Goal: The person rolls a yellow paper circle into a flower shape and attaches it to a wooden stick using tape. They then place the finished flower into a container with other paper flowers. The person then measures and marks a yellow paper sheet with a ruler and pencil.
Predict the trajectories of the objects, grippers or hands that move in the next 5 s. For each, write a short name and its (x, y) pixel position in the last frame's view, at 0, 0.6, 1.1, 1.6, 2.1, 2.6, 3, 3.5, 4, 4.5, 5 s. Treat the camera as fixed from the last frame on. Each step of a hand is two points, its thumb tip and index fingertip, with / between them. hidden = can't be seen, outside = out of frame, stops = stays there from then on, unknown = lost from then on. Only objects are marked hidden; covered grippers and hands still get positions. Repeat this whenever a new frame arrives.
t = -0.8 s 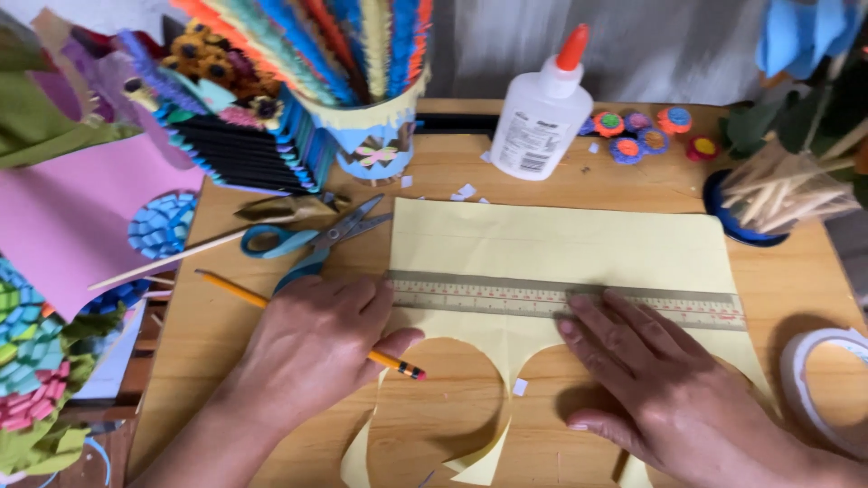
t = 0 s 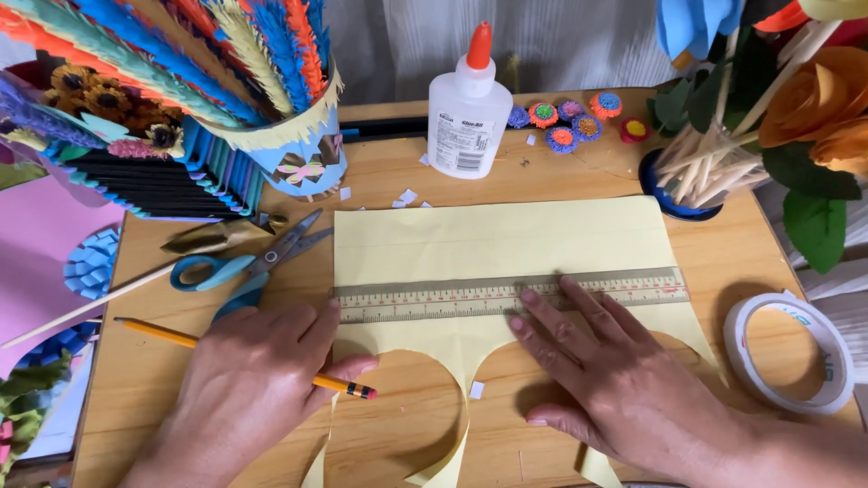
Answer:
orange pencil with red eraser: (245, 357) (245, 358) (248, 355) (253, 354) (251, 354) (249, 353) (249, 354) (252, 355) (253, 352) (266, 331) (337, 423)
left hand: (369, 358)/(332, 311) (369, 360)/(330, 310) (372, 358)/(332, 307) (377, 357)/(333, 301) (375, 358)/(331, 303) (376, 357)/(333, 301) (374, 357)/(334, 305) (375, 358)/(338, 306) (364, 343)/(330, 321) (309, 340)/(320, 336) (552, 365)/(489, 374)
right hand: (529, 418)/(514, 321) (531, 415)/(512, 319) (533, 413)/(515, 321) (538, 411)/(517, 321) (536, 412)/(515, 319) (535, 412)/(515, 320) (534, 412)/(516, 320) (536, 414)/(519, 318) (575, 348)/(525, 307) (574, 273)/(521, 298) (562, 284)/(532, 304)

